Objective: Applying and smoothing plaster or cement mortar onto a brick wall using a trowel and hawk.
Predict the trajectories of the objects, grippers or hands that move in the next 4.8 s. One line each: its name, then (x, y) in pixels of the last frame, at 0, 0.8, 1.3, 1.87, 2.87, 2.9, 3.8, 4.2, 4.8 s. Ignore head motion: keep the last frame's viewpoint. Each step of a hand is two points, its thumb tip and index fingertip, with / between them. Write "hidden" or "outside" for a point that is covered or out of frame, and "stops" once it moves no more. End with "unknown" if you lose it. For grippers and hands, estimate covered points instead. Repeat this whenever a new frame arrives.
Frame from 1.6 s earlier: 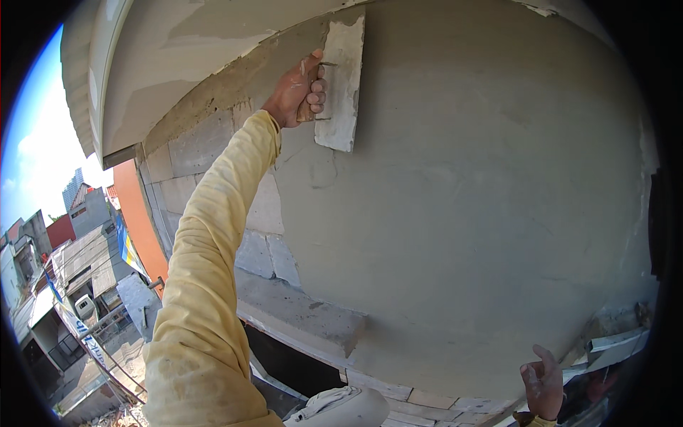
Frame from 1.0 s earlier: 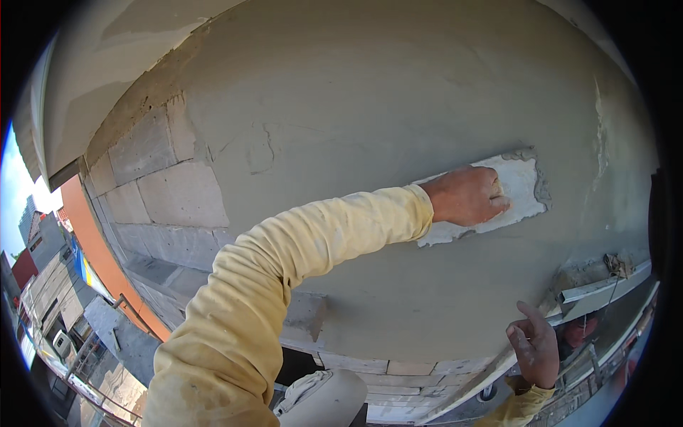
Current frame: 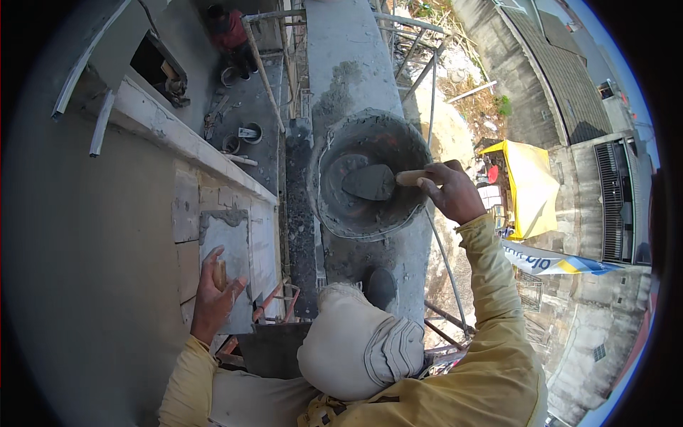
rectangular plastering trowel: (225, 269) (274, 184) (284, 155) (284, 150) (308, 136) (306, 137) (292, 135) (287, 137) (268, 142)
pointed trowel with wooden handle: (382, 181) (382, 164) (421, 132) (420, 211) (416, 203) (413, 206) (392, 129) (356, 193) (330, 160)
mortar-coated bucket: (369, 174) (363, 166) (367, 163) (373, 172) (377, 180) (376, 181) (372, 160) (371, 163) (353, 161)
left hand: (241, 277)/(222, 252) (323, 168)/(311, 189) (349, 150)/(330, 160) (349, 151)/(326, 163) (372, 160)/(351, 150) (370, 161)/(348, 153) (366, 122)/(343, 131) (355, 136)/(332, 149) (312, 144)/(303, 153)
right hand: (425, 180)/(433, 169) (426, 186)/(421, 171) (480, 172)/(449, 151) (443, 247)/(434, 211) (423, 247)/(419, 216) (419, 252)/(417, 223) (422, 173)/(405, 144) (388, 227)/(376, 198) (370, 197)/(360, 169)

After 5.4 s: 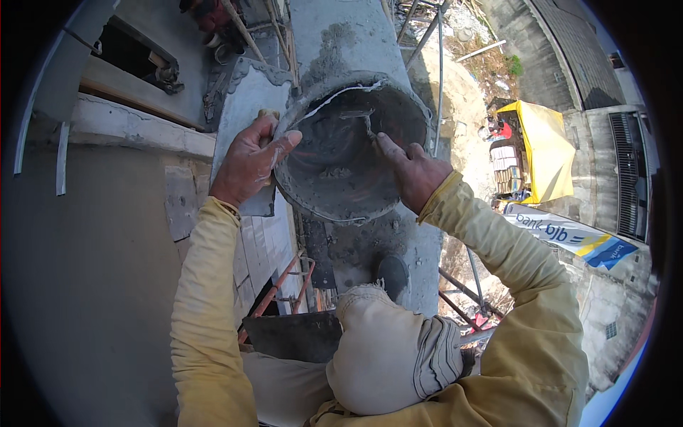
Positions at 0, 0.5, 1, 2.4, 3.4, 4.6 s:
rectangular plastering trowel: (251, 130) (249, 129) (252, 127) (242, 144) (233, 162) (269, 158)
pointed trowel with wooden handle: (361, 117) (344, 128) (355, 122) (393, 156) (462, 166) (436, 160)
mortar-coated bucket: (350, 147) (353, 148) (356, 147) (344, 132) (310, 130) (373, 150)
left hand: (293, 132)/(280, 144) (296, 134)/(290, 140) (298, 129)/(293, 137) (288, 111)/(283, 126) (228, 130)/(237, 129) (328, 155)/(314, 164)
right hand: (405, 175)/(385, 142) (396, 179)/(372, 151) (406, 176)/(383, 147) (438, 214)/(436, 182) (474, 212)/(478, 197) (481, 183)/(475, 161)

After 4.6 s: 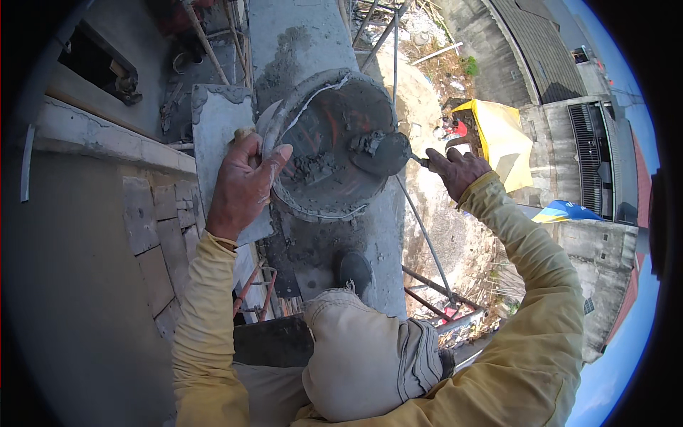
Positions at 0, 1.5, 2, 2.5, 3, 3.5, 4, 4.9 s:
rectangular plastering trowel: (226, 158) (231, 168) (253, 158) (216, 169) (218, 181) (215, 186) (218, 190) (218, 192)
pointed trowel with wooden handle: (393, 155) (339, 170) (350, 158) (327, 165) (354, 119) (269, 140) (297, 89) (298, 91)
mortar-coated bucket: (329, 145) (331, 150) (345, 162) (318, 145) (303, 138) (299, 139) (293, 137) (289, 137)
left hand: (284, 152)/(271, 162) (300, 159)/(274, 177) (332, 172)/(303, 180) (260, 149)/(250, 167) (223, 156)/(230, 154) (226, 202)/(215, 149) (226, 169)/(219, 148) (230, 192)/(219, 151)
right hand: (439, 174)/(432, 153) (373, 194)/(366, 177) (365, 181)/(367, 170) (355, 190)/(357, 184) (364, 147)/(363, 133) (334, 185)/(329, 161) (339, 121)/(341, 106) (345, 115)/(341, 96)

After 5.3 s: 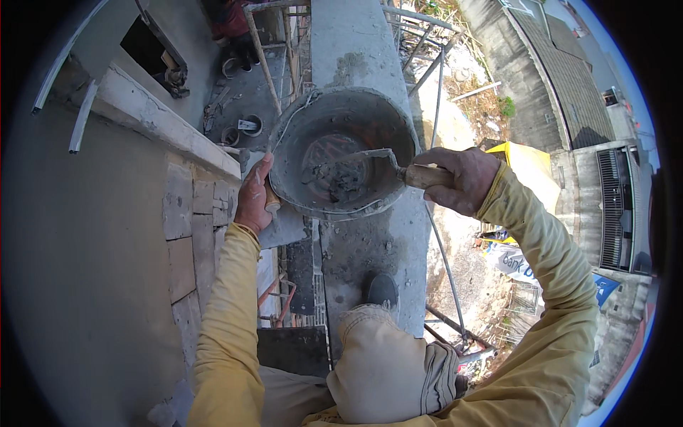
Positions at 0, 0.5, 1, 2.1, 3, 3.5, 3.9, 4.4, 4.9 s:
rectangular plastering trowel: (271, 199) (264, 191) (262, 192) (265, 192) (263, 174) (249, 161) (255, 134) (249, 154) (319, 159)
pointed trowel with wooden handle: (376, 160) (394, 176) (463, 208) (411, 179) (434, 155) (393, 144) (461, 125) (475, 158) (470, 222)
mortar-coated bucket: (344, 154) (344, 154) (336, 149) (354, 178) (353, 173) (354, 176) (358, 178) (356, 185) (386, 198)
left hand: (277, 177)/(273, 155) (269, 153)/(273, 151) (261, 150)/(267, 151) (275, 154)/(280, 151) (282, 161)/(280, 162) (283, 149)/(276, 139) (291, 146)/(290, 136) (292, 159)/(279, 147) (393, 236)/(379, 210)
right hand: (438, 197)/(428, 163) (427, 203)/(429, 186) (481, 239)/(487, 224) (448, 226)/(450, 208) (475, 157)/(474, 151) (446, 147)/(440, 136) (435, 186)/(440, 182) (428, 200)/(433, 209) (420, 238)/(405, 236)

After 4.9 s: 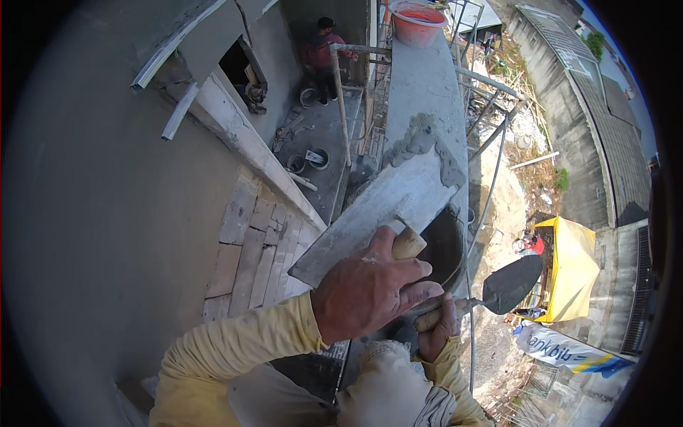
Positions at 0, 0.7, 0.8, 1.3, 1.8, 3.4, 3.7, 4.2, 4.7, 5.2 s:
rectangular plastering trowel: (379, 213) (332, 302) (336, 307) (331, 286) (314, 269) (350, 238) (348, 234) (348, 228) (355, 224) (352, 224)
pointed trowel with wooden handle: (496, 290) (443, 304) (446, 302) (496, 289) (432, 264) (454, 289) (470, 245) (469, 250) (465, 210) (448, 261)
mortar-coated bucket: (427, 256) (393, 242) (395, 242) (391, 230) (386, 232) (422, 261) (425, 258) (427, 250) (431, 247) (428, 252)
left hand: (425, 289)/(418, 265) (363, 293)/(345, 304) (371, 290)/(354, 309) (322, 239)/(343, 255) (304, 212)/(321, 222) (397, 273)/(386, 253) (395, 265)/(382, 247) (398, 248)/(383, 236) (411, 241)/(395, 230) (401, 244)/(383, 235)
right hand: (449, 297)/(437, 294) (420, 303)/(399, 300) (421, 304)/(401, 301) (443, 308)/(446, 312) (436, 318)/(451, 304) (478, 318)/(489, 309) (501, 271)/(509, 261) (499, 276)/(507, 268) (481, 241)/(484, 222) (471, 289)/(473, 284)

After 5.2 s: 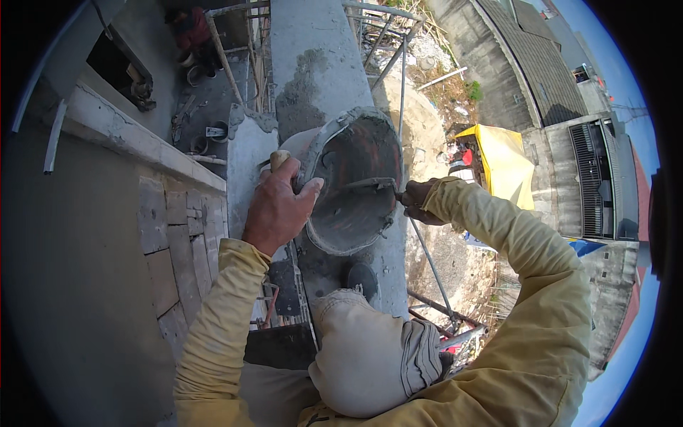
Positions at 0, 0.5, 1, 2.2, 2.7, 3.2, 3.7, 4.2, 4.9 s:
rectangular plastering trowel: (254, 179) (244, 181) (233, 186) (258, 179) (238, 182) (243, 171) (246, 173) (259, 165) (270, 163)
pointed trowel with wooden handle: (374, 186) (379, 124) (396, 157) (360, 158) (341, 150) (341, 191) (336, 199) (329, 204) (358, 194)
mortar-coated bucket: (347, 181) (338, 177) (324, 178) (348, 189) (330, 186) (338, 190) (337, 192) (347, 195) (359, 196)
left hand: (313, 183)/(292, 180) (305, 182)/(285, 182) (279, 185)/(263, 189) (318, 198)/(296, 189) (285, 195)/(278, 185) (289, 195)/(284, 179) (294, 199)/(289, 179) (298, 203)/(286, 192) (317, 202)/(300, 186)
right hand: (408, 208)/(408, 202) (422, 149)/(427, 136) (423, 201)/(415, 210) (383, 183)/(380, 166) (356, 188)/(359, 183) (380, 205)/(375, 192) (374, 219)/(368, 197) (364, 233)/(356, 211) (374, 220)/(379, 206)

